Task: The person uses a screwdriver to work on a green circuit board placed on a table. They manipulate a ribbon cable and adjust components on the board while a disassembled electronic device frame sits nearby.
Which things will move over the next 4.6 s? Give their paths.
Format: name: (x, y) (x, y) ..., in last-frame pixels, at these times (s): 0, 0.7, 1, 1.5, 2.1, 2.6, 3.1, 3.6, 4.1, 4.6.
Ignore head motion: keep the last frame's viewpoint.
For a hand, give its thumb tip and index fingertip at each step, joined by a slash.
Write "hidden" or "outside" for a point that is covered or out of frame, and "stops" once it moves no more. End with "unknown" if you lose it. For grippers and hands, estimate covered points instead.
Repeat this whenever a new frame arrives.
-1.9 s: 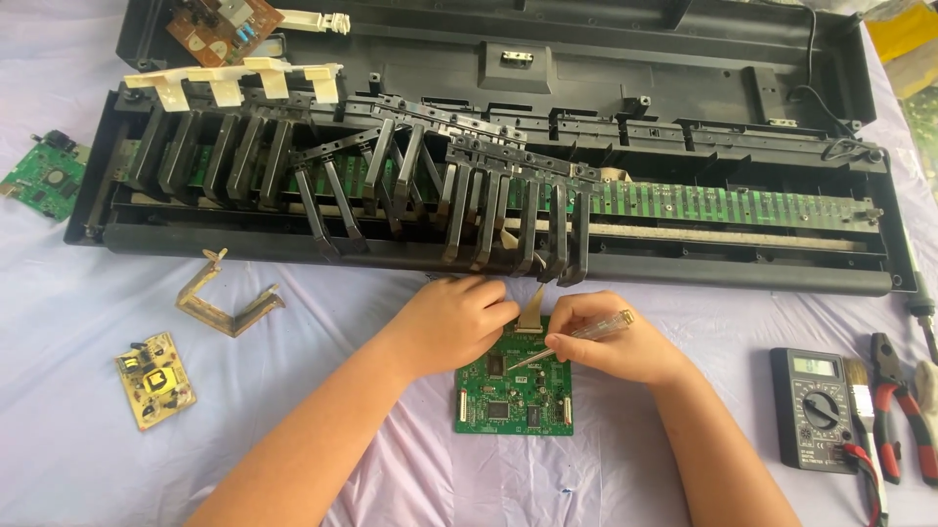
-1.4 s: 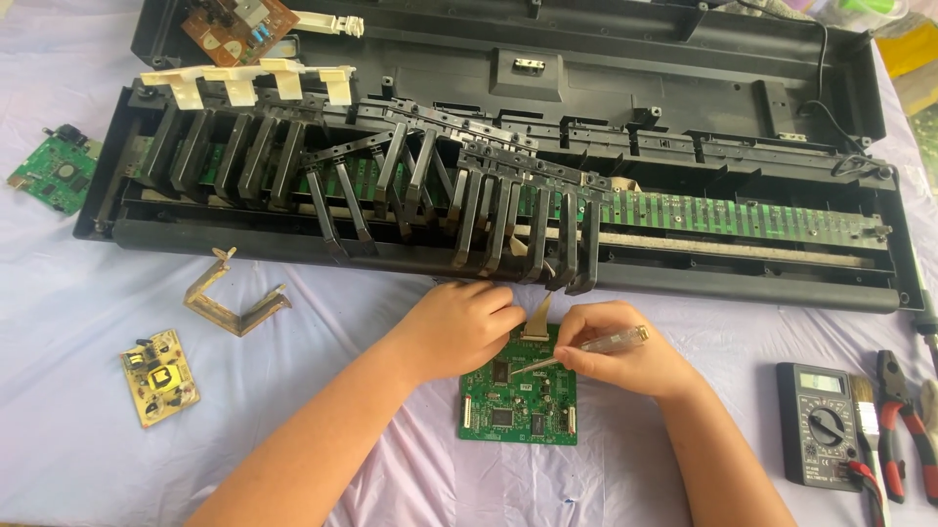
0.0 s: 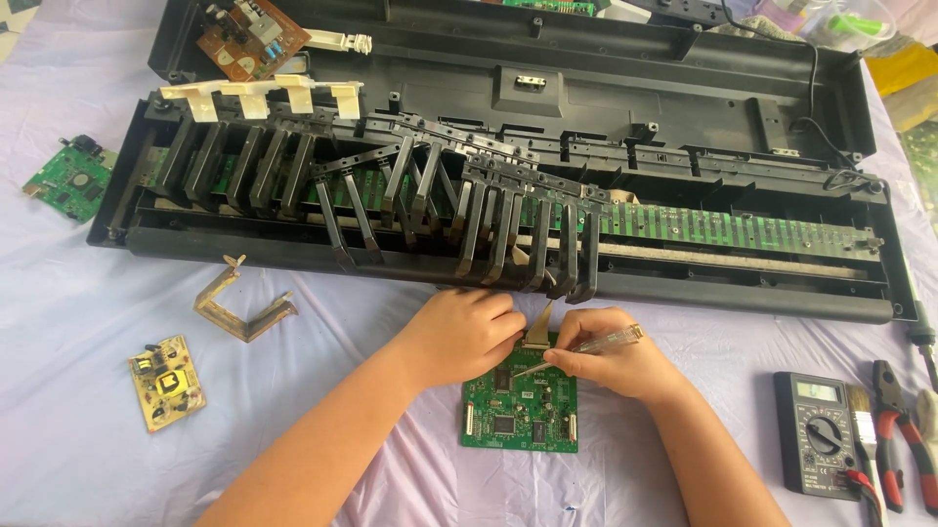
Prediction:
clear-handled screwdriver: (583, 350) (584, 347) (584, 347) (609, 339) (589, 275) (604, 210) (404, 231) (652, 379) (681, 262) (712, 213)
green circuit board with ribbon cable: (520, 395) (522, 396) (523, 396) (520, 393) (522, 390) (525, 402) (523, 410) (580, 366) (617, 238) (605, 233)
section of five black piano keys: (528, 227) (528, 227) (528, 227) (528, 227) (520, 219) (477, 198) (371, 207) stops
left hand: (517, 326)/(499, 335) (518, 324)/(501, 333) (517, 323)/(502, 333) (528, 340)/(511, 325) (533, 332)/(533, 330) (540, 344)/(532, 348) (528, 346)/(518, 360) (593, 289)/(568, 327) (592, 253)/(579, 195) (591, 278)/(574, 224)
right hand: (551, 358)/(560, 358) (549, 356)/(563, 358) (549, 355)/(563, 357) (576, 319)/(584, 353) (564, 275)/(570, 247) (584, 191)/(570, 173) (421, 222)/(430, 203) (630, 349)/(605, 366) (667, 220)/(651, 233) (753, 167)/(684, 201)

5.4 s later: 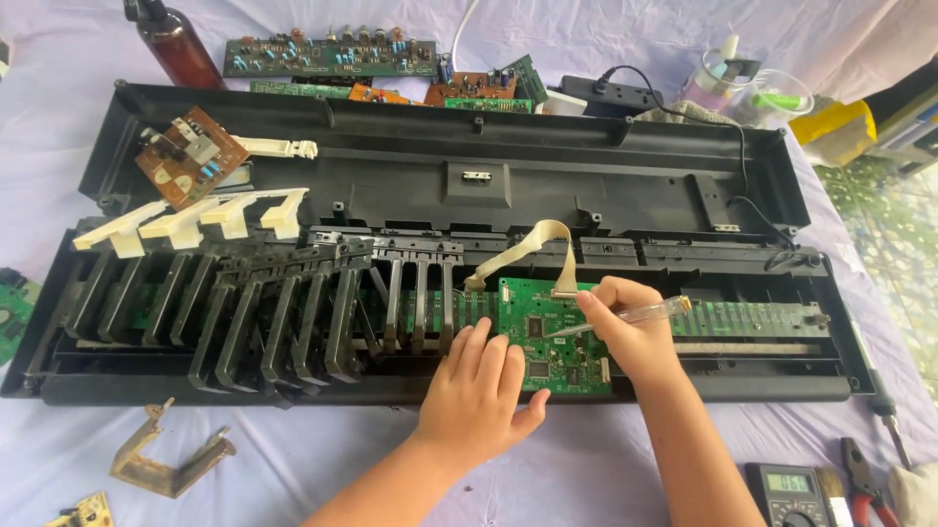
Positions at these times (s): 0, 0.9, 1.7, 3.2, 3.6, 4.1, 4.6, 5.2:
clear-handled screwdriver: (621, 318) (614, 312) (613, 312) (612, 312) (611, 316) (609, 318) (611, 317) (601, 326)
left hand: (544, 386)/(517, 348) (535, 382)/(525, 386) (526, 391)/(530, 366) (527, 379)/(528, 359) (522, 380)/(530, 369) stops
right hand: (584, 300)/(601, 325) (580, 297)/(591, 319) (575, 304)/(584, 319) (577, 304)/(591, 323) (563, 307)/(587, 336) (565, 300)/(587, 334) (568, 307)/(586, 330) (556, 320)/(577, 339)

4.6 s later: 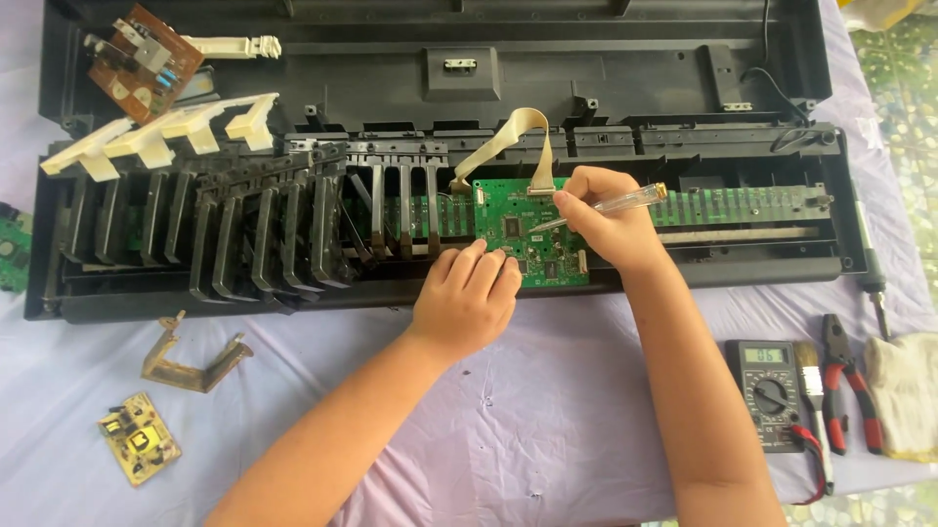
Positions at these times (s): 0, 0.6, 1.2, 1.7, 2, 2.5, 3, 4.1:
left hand: (509, 275)/(516, 260) (507, 274)/(516, 262) (509, 265)/(506, 262) (504, 270)/(509, 263) (504, 269)/(507, 263) (506, 267)/(505, 267) (507, 269)/(504, 268) (490, 280)/(503, 265)
right hand: (556, 199)/(573, 224) (542, 213)/(563, 233) (538, 204)/(568, 227) (550, 190)/(578, 220) (549, 191)/(576, 219) (543, 201)/(572, 222) (548, 183)/(571, 217) (552, 189)/(565, 218)

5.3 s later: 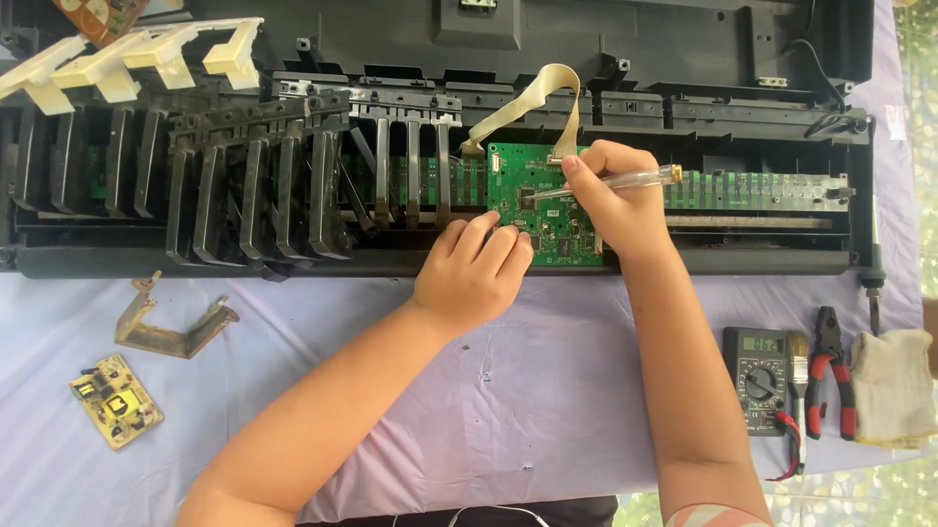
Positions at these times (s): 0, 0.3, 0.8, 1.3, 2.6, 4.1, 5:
clear-handled screwdriver: (607, 184) (604, 180) (611, 175) (618, 172) (613, 208) (591, 196) (414, 87)
green circuit board with ribbon cable: (544, 205) (541, 204) (541, 202) (542, 206) (542, 225) (537, 221) (549, 295)
black keyboard base frame: (440, 186) (440, 186) (440, 186) (440, 186) (450, 202) (454, 200) (441, 192)
left hand: (523, 235)/(520, 239) (521, 233)/(517, 238) (504, 239)/(518, 228) (500, 216)/(508, 164) (418, 266)/(428, 247) (401, 248)/(403, 270) (394, 252)/(403, 254)
right hand: (566, 157)/(590, 201) (563, 154)/(586, 197) (570, 144)/(582, 189) (580, 135)/(580, 182) (582, 169)/(573, 210) (555, 169)/(557, 215) (434, 81)/(405, 44)

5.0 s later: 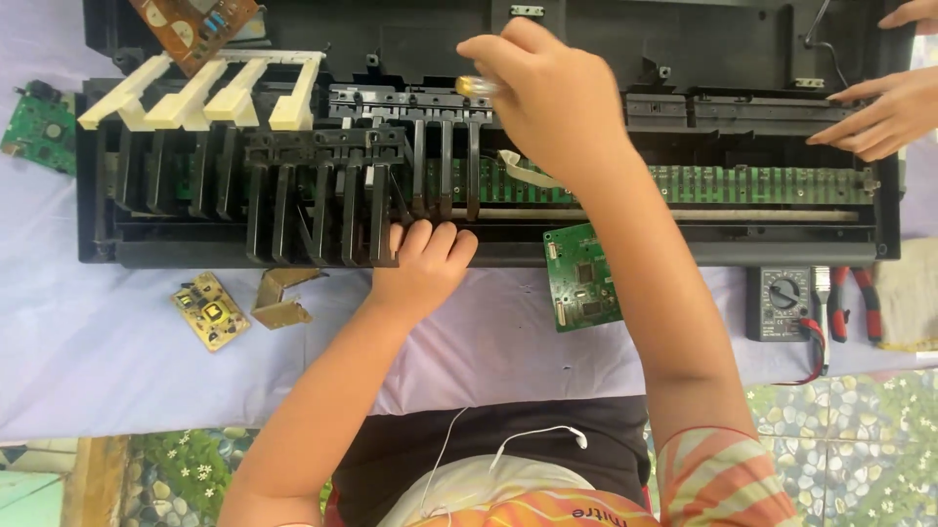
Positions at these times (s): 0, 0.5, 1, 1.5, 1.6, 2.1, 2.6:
clear-handled screwdriver: (476, 88) (649, 297) (700, 214) (609, 168) (610, 174) (651, 163) (627, 194)
green circuit board with ribbon cable: (589, 275) (591, 280) (600, 230) (558, 189) (559, 193) (562, 210) (556, 213)
section of five black piano keys: (322, 193) (322, 193) (322, 193) (322, 193) (322, 193) (304, 208) (289, 226)
black keyboard base frame: (491, 179) (477, 188) (479, 191) stops
left hand: (447, 234)/(456, 236) (442, 237)/(449, 256) (486, 256)/(459, 248) (490, 259)/(492, 241) (511, 236)/(497, 203) (544, 231)/(527, 182) (537, 232)/(511, 183)
right hand: (494, 81)/(471, 50) (611, 292)/(657, 271) (662, 203)/(659, 212) (601, 169)/(625, 195) (603, 181)/(627, 203) (701, 124)/(621, 170) (589, 188)/(605, 192)

